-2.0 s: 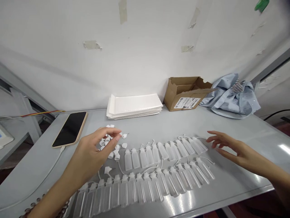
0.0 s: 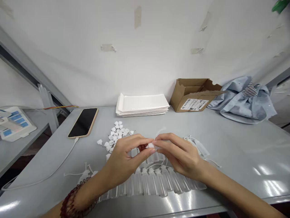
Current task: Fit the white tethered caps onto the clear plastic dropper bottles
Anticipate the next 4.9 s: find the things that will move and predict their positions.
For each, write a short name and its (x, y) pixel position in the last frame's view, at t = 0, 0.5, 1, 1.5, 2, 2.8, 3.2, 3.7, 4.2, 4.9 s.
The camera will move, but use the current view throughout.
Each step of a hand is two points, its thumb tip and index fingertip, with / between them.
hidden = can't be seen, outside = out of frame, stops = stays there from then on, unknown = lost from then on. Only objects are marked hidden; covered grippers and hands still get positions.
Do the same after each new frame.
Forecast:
clear plastic dropper bottle: (158, 146) (162, 149) (162, 155) (162, 159) (164, 154) (166, 156) (166, 159) (165, 159) (160, 121) (160, 121)
white tethered needle cap: (150, 146) (151, 150) (153, 156) (153, 159) (155, 154) (155, 157) (156, 159) (156, 158) (159, 116) (159, 116)
left hand: (153, 148)/(156, 144) (148, 152)/(159, 147) (150, 158)/(152, 161) (152, 157)/(150, 163) (156, 153)/(153, 161) (155, 161)/(156, 159) (155, 162)/(155, 164) (157, 163)/(154, 171) (134, 132)/(136, 130) (133, 133)/(134, 130)
right hand: (165, 148)/(153, 145) (161, 154)/(161, 143) (160, 157)/(162, 149) (159, 162)/(161, 155) (161, 156)/(164, 150) (161, 157)/(168, 153) (161, 159)/(168, 154) (161, 159)/(168, 159) (169, 124)/(166, 123) (200, 146)/(197, 139)

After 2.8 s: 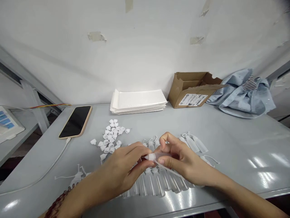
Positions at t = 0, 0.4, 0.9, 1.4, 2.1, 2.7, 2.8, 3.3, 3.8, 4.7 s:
clear plastic dropper bottle: (162, 157) (163, 160) (162, 160) (157, 118) stops
clear plastic dropper bottle: (200, 144) (200, 144) (200, 144) (200, 144) (200, 144) (200, 144) (200, 144) (205, 142) (170, 138) (154, 151)
white tethered needle cap: (152, 157) (153, 159) (152, 158) (156, 113) stops
white tethered needle cap: hidden hidden hidden hidden (126, 130) (128, 133) (127, 133) (127, 132) (139, 144) (146, 144)
left hand: (151, 162)/(152, 160) (151, 163)/(151, 165) (153, 163)/(150, 172) (130, 130)/(132, 128) (128, 132)/(130, 128) (130, 136)/(132, 133) (129, 137)/(131, 133) (129, 135)/(131, 132) (141, 146)/(141, 143) (145, 152)/(148, 140)
right hand: (157, 158)/(165, 153) (157, 160)/(165, 154) (157, 159)/(165, 160) (166, 121)/(163, 120) (198, 143)/(195, 135) (197, 142)/(193, 135) (197, 142)/(193, 136) (200, 139)/(197, 136) (174, 145)/(169, 136) (153, 152)/(166, 146)

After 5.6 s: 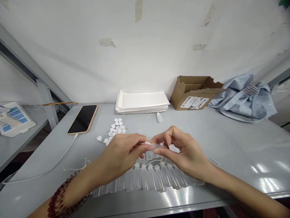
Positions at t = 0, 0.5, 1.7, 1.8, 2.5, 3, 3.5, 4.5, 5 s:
clear plastic dropper bottle: (159, 148) (160, 148) (158, 132) stops
clear plastic dropper bottle: (194, 145) (194, 145) (194, 145) (194, 145) (194, 145) (195, 144) (195, 139) (164, 139) (161, 149)
white tethered needle cap: (149, 145) (150, 144) (151, 129) stops
white tethered needle cap: hidden hidden (125, 140) (126, 139) (127, 138) (127, 137) (127, 136) (141, 135) (152, 146)
left hand: (150, 144)/(148, 152) (152, 142)/(147, 148) (127, 138)/(124, 142) (128, 137)/(125, 141) (129, 137)/(126, 139) (129, 137)/(127, 139) (129, 136)/(127, 138) (142, 136)/(138, 134) (148, 148)/(156, 148)
right hand: (155, 149)/(170, 148) (157, 152)/(164, 166) (192, 128)/(192, 128) (193, 134)/(192, 133) (191, 144)/(185, 135) (191, 141)/(184, 136) (190, 137)/(184, 136) (162, 139)/(160, 135) (157, 149)/(157, 139)

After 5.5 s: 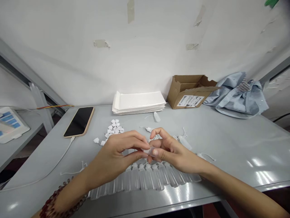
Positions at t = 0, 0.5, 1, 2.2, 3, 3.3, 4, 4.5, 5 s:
clear plastic dropper bottle: (157, 154) (157, 156) (159, 159) (160, 126) stops
clear plastic dropper bottle: (185, 143) (185, 143) (185, 143) (185, 143) (186, 141) (186, 139) (148, 144) (149, 143) (145, 149)
white tethered needle cap: (149, 151) (148, 151) (148, 154) (154, 124) stops
white tethered needle cap: hidden hidden hidden (118, 146) (119, 143) (121, 139) (139, 139) (140, 141) (138, 145)
left hand: (147, 152)/(153, 153) (149, 154)/(150, 154) (149, 157)/(145, 165) (119, 146)/(113, 153) (117, 144)/(112, 149) (122, 140)/(118, 144) (140, 138)/(141, 138) (141, 141)/(140, 141) (141, 145)/(142, 149)
right hand: (151, 149)/(152, 142) (153, 148)/(151, 143) (152, 154)/(151, 147) (184, 116)/(183, 115) (183, 140)/(179, 136) (184, 140)/(179, 136) (150, 150)/(141, 140) (150, 149)/(145, 139) (153, 151)/(140, 144)

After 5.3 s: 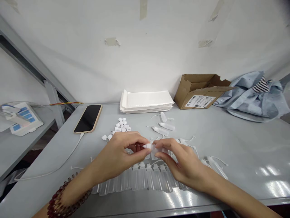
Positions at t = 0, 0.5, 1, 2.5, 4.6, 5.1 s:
clear plastic dropper bottle: (159, 150) (160, 155) (160, 153) (168, 124) (169, 126) (169, 126)
clear plastic dropper bottle: (186, 148) (186, 148) (186, 148) (186, 148) (189, 148) (190, 143)
white tethered needle cap: (149, 147) (150, 151) (150, 150) (162, 122) (163, 126) (163, 126)
left hand: (150, 149)/(152, 149) (152, 148)/(150, 154) (154, 153)/(154, 152) (131, 125)/(127, 134) unknown
right hand: (159, 153)/(156, 148) (159, 153)/(166, 150) (159, 153)/(165, 151) (171, 121)/(174, 125) (185, 143)/(182, 141) (188, 142)/(183, 139)

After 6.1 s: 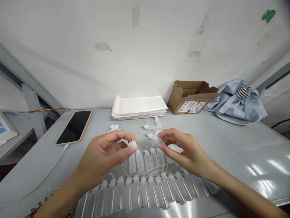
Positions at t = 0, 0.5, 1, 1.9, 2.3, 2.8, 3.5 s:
clear plastic dropper bottle: (161, 142) (150, 159) (148, 161) (147, 173) (150, 167) (148, 167) (150, 165)
white tethered needle cap: (133, 145) (140, 148) (140, 153) (139, 166) (140, 163) (141, 164) (141, 161)
left hand: (136, 145)/(134, 144) (141, 148)/(144, 142) (139, 153)/(140, 150) (139, 170)/(142, 167) (143, 164)/(140, 169) (145, 160)/(135, 179) (147, 161)/(134, 177)
right hand: (161, 147)/(158, 139) (150, 163)/(147, 156) (151, 164)/(156, 164) (148, 170)/(157, 164) (152, 171)/(155, 173) (152, 170)/(155, 172) (162, 178)/(150, 188)

